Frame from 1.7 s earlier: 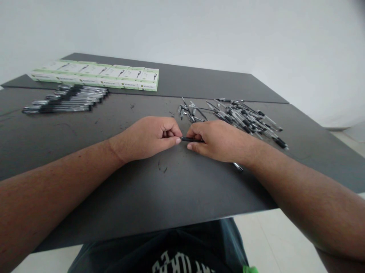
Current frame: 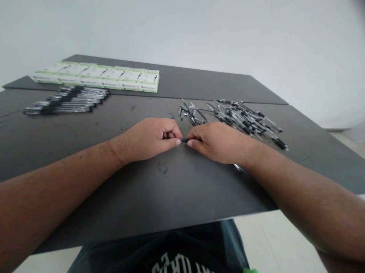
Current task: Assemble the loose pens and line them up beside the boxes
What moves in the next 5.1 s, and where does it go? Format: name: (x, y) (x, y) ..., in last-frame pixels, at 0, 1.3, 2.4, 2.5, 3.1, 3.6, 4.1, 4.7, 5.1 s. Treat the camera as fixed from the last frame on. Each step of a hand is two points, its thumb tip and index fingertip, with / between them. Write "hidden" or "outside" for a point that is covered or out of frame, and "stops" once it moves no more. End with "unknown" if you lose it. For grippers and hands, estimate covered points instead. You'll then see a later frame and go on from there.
clear pen with black grip: (185, 140) (185, 141) (185, 141) (185, 141) (185, 141) (186, 141) (185, 140) (197, 113) (198, 110)
left hand: (178, 142)/(176, 141) (178, 142)/(176, 142) (178, 142)/(177, 142) (178, 142)/(177, 142) (178, 142)/(176, 142) (178, 143)/(176, 142) (178, 142)/(176, 142) (171, 131)/(174, 124) (177, 138)/(182, 120)
right hand: (189, 143)/(188, 144) (189, 144)/(191, 147) (189, 143)/(191, 146) (188, 142)/(189, 145) (189, 143)/(191, 147) (188, 146)/(186, 143) (189, 143)/(189, 146) (198, 116)/(195, 117) (199, 114)/(195, 115)

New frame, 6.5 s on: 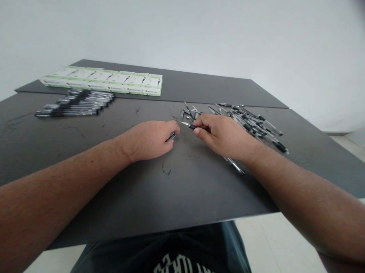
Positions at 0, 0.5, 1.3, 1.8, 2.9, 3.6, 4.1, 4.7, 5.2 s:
clear pen with black grip: (193, 127) (189, 142) (188, 144) (190, 138) (193, 130) (192, 134) (191, 135) (189, 138) (186, 129)
clear pen cap with black clip: (172, 136) (169, 137) (168, 129) (166, 127) (173, 125) (179, 133) (179, 133) (177, 136) (172, 128)
left hand: (169, 140)/(176, 136) (167, 141)/(174, 137) (166, 136)/(172, 129) (171, 132)/(169, 131) (174, 130)/(175, 125) (181, 139)/(180, 134) (182, 139)/(180, 134) (183, 141)/(182, 138) (178, 131)/(178, 128)
right hand: (195, 131)/(192, 130) (191, 146)/(188, 147) (191, 147)/(188, 146) (194, 140)/(188, 140) (197, 132)/(193, 132) (195, 137)/(190, 137) (194, 137)/(190, 138) (192, 139)/(188, 141) (197, 133)/(193, 131)

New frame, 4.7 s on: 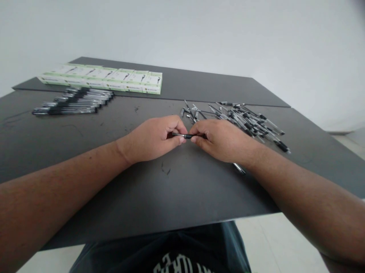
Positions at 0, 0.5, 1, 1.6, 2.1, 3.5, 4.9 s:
clear pen with black grip: (189, 136) (186, 128) (185, 126) (185, 127) (185, 129) (186, 133) hidden
clear pen cap with black clip: (177, 135) (172, 126) (171, 124) (170, 127) (170, 127) (171, 131) hidden
left hand: (183, 140)/(182, 137) (178, 129)/(178, 127) (178, 128)/(180, 123) (179, 130)/(180, 128) (179, 131)/(182, 128) (182, 136)/(184, 134) unknown
right hand: (192, 138)/(188, 140) (198, 132)/(193, 130) (197, 129)/(194, 130) (195, 132)/(194, 129) (196, 131)/(195, 133) (194, 137)/(191, 137) (194, 132)/(191, 131)

